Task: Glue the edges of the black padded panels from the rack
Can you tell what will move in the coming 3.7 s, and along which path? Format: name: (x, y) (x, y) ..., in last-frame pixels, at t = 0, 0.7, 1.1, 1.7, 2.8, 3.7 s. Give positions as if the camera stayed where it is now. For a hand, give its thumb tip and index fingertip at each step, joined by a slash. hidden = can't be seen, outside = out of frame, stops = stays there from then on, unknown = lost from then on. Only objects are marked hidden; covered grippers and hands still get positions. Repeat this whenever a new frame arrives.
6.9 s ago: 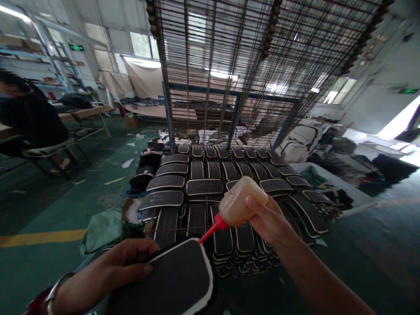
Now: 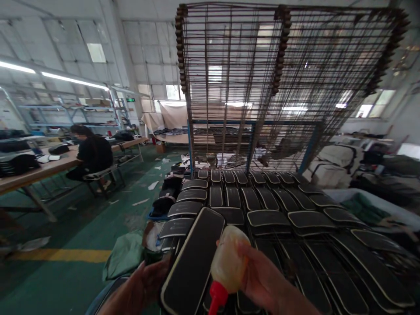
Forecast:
glue squeeze bottle with red nozzle: (230, 261) (254, 224) (255, 230) (252, 243) (246, 289) (227, 252)
black padded panel with white edging: (192, 261) (179, 282) (182, 282) (181, 287) (170, 286) (195, 290)
left hand: (148, 260)/(169, 260) (177, 288)/(188, 262) (175, 290)/(185, 260) (179, 282)/(186, 257) (168, 258)/(171, 247) (187, 269)/(191, 256)
right hand: (239, 244)/(224, 244) (264, 217)/(255, 213) (263, 222)/(257, 215) (261, 237)/(255, 228) (263, 298)/(247, 260) (235, 251)/(231, 232)

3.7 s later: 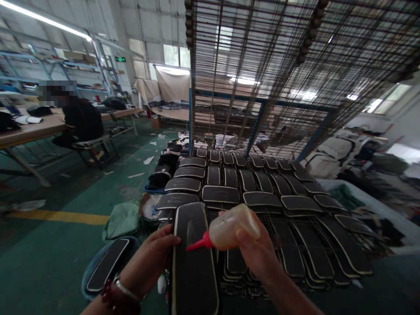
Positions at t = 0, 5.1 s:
left hand: (186, 241)/(190, 229) (102, 260)/(101, 261)

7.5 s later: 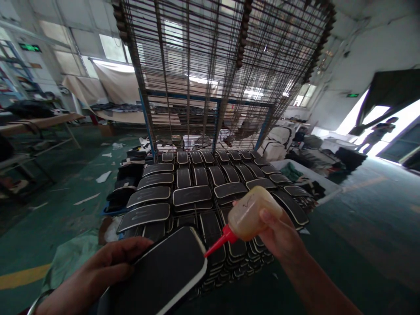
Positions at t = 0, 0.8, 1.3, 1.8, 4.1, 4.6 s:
glue squeeze bottle with red nozzle: (252, 214) (243, 212) (231, 232) (219, 256) hidden hidden
black padded panel with white edging: (161, 276) (165, 259) (156, 269) (148, 267) hidden hidden
left hand: (138, 267)/(153, 247) (152, 261)/(155, 239) (150, 255)/(153, 235) (139, 249)/(141, 231) unknown
right hand: (261, 209)/(253, 199) (251, 204)/(247, 203) (239, 227)/(234, 214) (229, 256)/(221, 232) (258, 217)/(244, 211) unknown

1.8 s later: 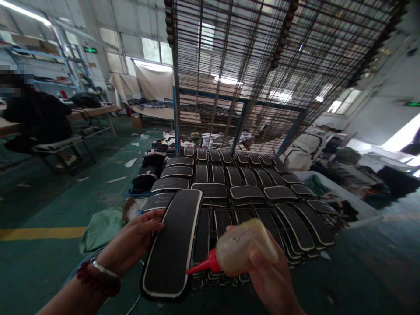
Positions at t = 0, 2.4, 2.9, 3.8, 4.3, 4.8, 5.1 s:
glue squeeze bottle with red nozzle: (241, 249) hidden hidden (236, 240) (274, 201) (270, 207) (268, 208)
black padded panel with white edging: (174, 243) hidden hidden (201, 234) (196, 240) (194, 239) (192, 238)
right hand: (253, 250)/(243, 227) (286, 220)/(269, 212) unknown

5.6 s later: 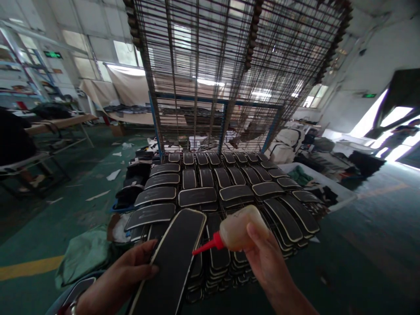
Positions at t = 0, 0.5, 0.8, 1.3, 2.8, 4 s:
glue squeeze bottle with red nozzle: (241, 229) (232, 254) (227, 274) (223, 278) (283, 234) hidden
black padded panel with white edging: (171, 262) (162, 280) (160, 278) (153, 263) (185, 250) (265, 219)
left hand: (164, 270)/(175, 252) (163, 267)/(170, 249) (159, 262)/(164, 245) (150, 252)/(150, 242) (179, 251)/(174, 239) (264, 213)/(263, 215)
right hand: (249, 223)/(245, 217) (241, 251)/(234, 232) (239, 282)/(232, 247) (233, 287)/(228, 253) (290, 228)/(281, 222) unknown

